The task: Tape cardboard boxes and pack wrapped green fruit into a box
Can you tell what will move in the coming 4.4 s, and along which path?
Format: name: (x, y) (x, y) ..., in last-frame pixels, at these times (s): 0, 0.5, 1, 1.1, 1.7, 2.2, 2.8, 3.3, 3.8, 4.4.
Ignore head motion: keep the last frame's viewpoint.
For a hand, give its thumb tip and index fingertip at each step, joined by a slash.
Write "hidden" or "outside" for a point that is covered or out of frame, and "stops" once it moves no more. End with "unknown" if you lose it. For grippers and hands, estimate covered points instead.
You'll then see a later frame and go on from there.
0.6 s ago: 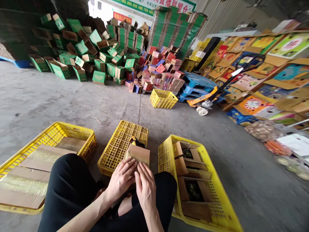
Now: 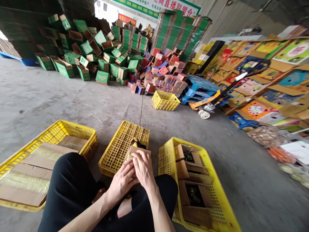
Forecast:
left hand: (136, 176)/(139, 165) (136, 179)/(138, 165) (139, 178)/(138, 160) (140, 178)/(139, 160) (135, 179)/(138, 172) (133, 177)/(138, 169) (132, 176)/(137, 170) (139, 177)/(144, 165) (141, 176)/(147, 163) (128, 177)/(132, 160)
right hand: (136, 158)/(132, 153) (138, 158)/(133, 158) (142, 158)/(136, 157) (143, 158)/(137, 158) (142, 158)/(136, 158) (139, 169)/(135, 162) (146, 178)/(144, 171) (146, 172)/(144, 165) (145, 172)/(150, 161) (145, 170)/(150, 159)

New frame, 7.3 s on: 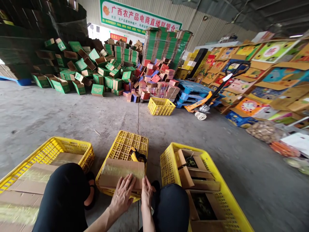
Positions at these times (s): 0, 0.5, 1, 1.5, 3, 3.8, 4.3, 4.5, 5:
left hand: (130, 196)/(136, 178) (119, 184)/(121, 169) (114, 177)/(111, 163) (119, 182)/(119, 167) (112, 172)/(112, 163) (113, 174)/(111, 162) (115, 175)/(115, 162) (117, 176)/(118, 164) (118, 177)/(121, 166)

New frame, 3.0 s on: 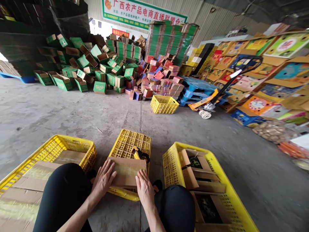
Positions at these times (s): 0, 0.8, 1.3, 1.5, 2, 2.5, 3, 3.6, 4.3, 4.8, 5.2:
left hand: (114, 173)/(115, 163) (116, 175)/(114, 162) (118, 175)/(118, 162) (120, 176)/(121, 164) (121, 178)/(124, 167) (121, 183)/(124, 170) (119, 184)/(123, 172) (119, 186)/(122, 173) (111, 178)/(110, 165) unknown
right hand: (137, 177)/(136, 170) (143, 175)/(148, 168) (134, 175)/(140, 167) (131, 175)/(137, 167) (125, 184)/(125, 168) (125, 184)/(123, 171) (126, 183)/(122, 173) (128, 186)/(126, 176) (141, 181)/(145, 171) (128, 176)/(131, 166) (127, 176)/(129, 166)

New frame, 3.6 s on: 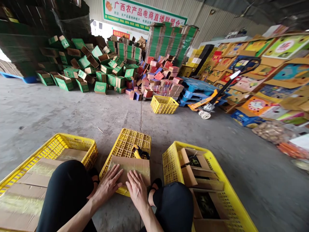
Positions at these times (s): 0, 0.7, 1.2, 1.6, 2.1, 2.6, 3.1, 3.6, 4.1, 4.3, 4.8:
left hand: (120, 182)/(123, 169) (113, 174)/(112, 162) unknown
right hand: (129, 181)/(127, 172) (141, 177)/(145, 169) (129, 172)/(132, 163) (127, 172)/(130, 163) (129, 173)/(129, 164) (128, 174)/(129, 164) (128, 174)/(129, 164) (128, 173)/(129, 164) (128, 173)/(129, 165) (127, 174)/(125, 167) (124, 170)/(121, 164)

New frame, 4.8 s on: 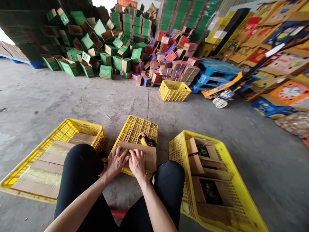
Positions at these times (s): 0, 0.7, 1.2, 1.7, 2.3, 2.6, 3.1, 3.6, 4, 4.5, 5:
small taped cardboard box: (136, 157) (135, 159) (136, 160) (135, 160) (135, 160) (135, 159) (135, 158) (134, 155) (136, 156) (143, 159) (148, 159)
left hand: (128, 156)/(128, 150) (128, 163)/(128, 151) (122, 158)/(117, 146) (122, 158)/(117, 146) (123, 158)/(117, 146) (123, 158)/(118, 146) (121, 156)/(118, 149) (121, 157)/(117, 142) (135, 166)/(131, 149) (153, 170)/(154, 156) (160, 173)/(162, 160)
right hand: (132, 157)/(129, 151) (149, 160)/(150, 153) (157, 164)/(154, 156) (159, 167)/(155, 165) unknown

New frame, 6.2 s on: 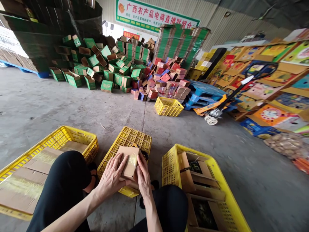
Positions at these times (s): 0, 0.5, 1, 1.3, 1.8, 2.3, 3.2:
small taped cardboard box: (129, 166) (122, 166) (118, 165) (123, 169) stops
left hand: (130, 178)/(127, 156) (109, 170)/(104, 152) (104, 165)/(103, 158) (109, 168)/(109, 162) (112, 169)/(109, 157) (122, 178)/(120, 161) (118, 180)/(124, 170)
right hand: (139, 166)/(138, 155) (117, 179)/(115, 168) (134, 172)/(137, 166) (140, 174)/(142, 170) (133, 176)/(139, 169) (129, 176)/(137, 167) (127, 182)/(123, 168)

